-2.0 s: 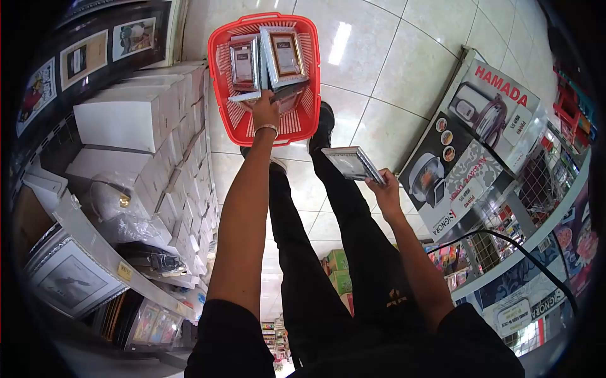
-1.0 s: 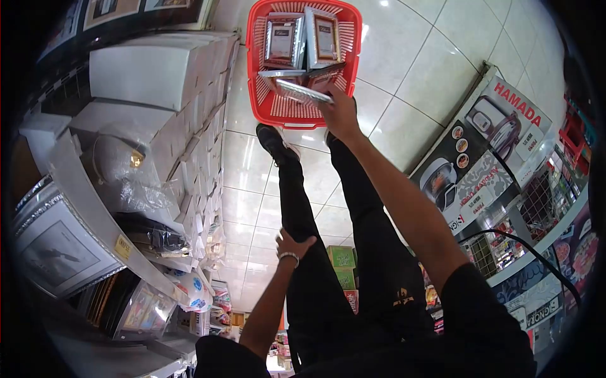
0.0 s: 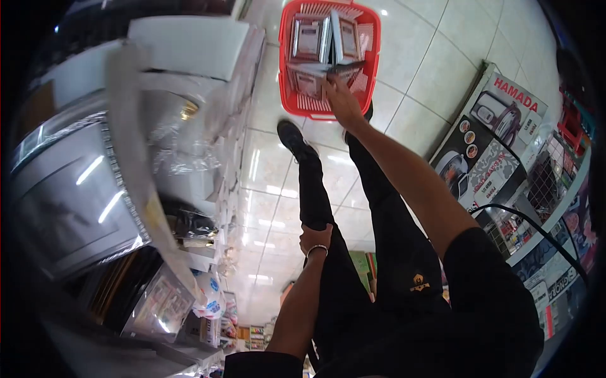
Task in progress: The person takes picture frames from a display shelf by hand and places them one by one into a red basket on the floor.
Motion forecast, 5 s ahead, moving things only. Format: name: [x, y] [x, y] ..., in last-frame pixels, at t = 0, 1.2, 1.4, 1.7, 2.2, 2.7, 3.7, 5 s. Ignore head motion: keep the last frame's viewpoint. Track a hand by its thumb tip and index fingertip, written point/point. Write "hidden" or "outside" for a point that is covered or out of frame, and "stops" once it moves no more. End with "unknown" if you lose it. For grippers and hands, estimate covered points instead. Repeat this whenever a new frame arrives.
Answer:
gold picture frame: hidden hidden hidden hidden hidden [374, 219] [317, 36] [312, 36]
right hand: [332, 96]/[322, 78] [452, 194]/[448, 189] [429, 230]/[430, 225] [409, 239]/[407, 232] [434, 256]/[434, 241] [417, 231]/[413, 194] [325, 35]/[336, 29] [471, 192]/[472, 189]

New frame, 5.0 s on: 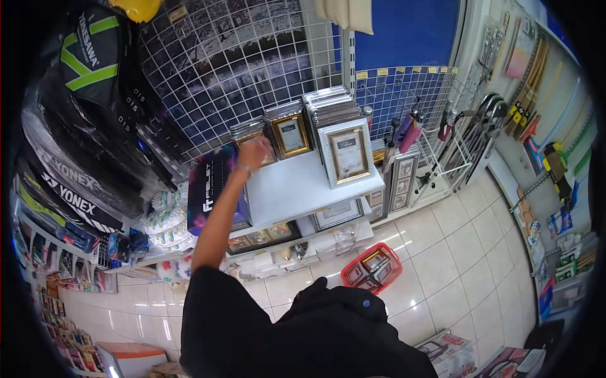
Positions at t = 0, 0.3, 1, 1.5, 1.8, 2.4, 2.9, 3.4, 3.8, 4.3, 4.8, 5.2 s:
gold picture frame: [259, 151] [256, 150] [281, 169] [390, 276] [391, 282] [387, 269] stops
gold picture frame: [291, 134] [291, 134] [291, 134] [291, 134] [291, 134] [291, 134] [291, 134] [291, 134] [291, 134] [291, 134] [293, 148] [290, 138]
left hand: [268, 150]/[269, 144] [249, 141]/[248, 129] [273, 168]/[275, 155] [397, 237]/[399, 246] [385, 243]/[393, 254] [388, 269]/[386, 264] [387, 272]/[383, 268] [355, 295]/[350, 296] [326, 233]/[328, 230] [281, 136]/[276, 112] [279, 151]/[274, 144] [276, 128]/[272, 118]
right hand: [393, 338]/[393, 339] [389, 318]/[388, 320] [396, 314]/[394, 315] [399, 285]/[400, 281] [394, 285]/[393, 285] [383, 293]/[384, 293] [376, 310]/[377, 311] [368, 309]/[370, 306] [380, 307]/[383, 305] [365, 323]/[369, 320] [357, 329]/[359, 325] [363, 319]/[367, 317]

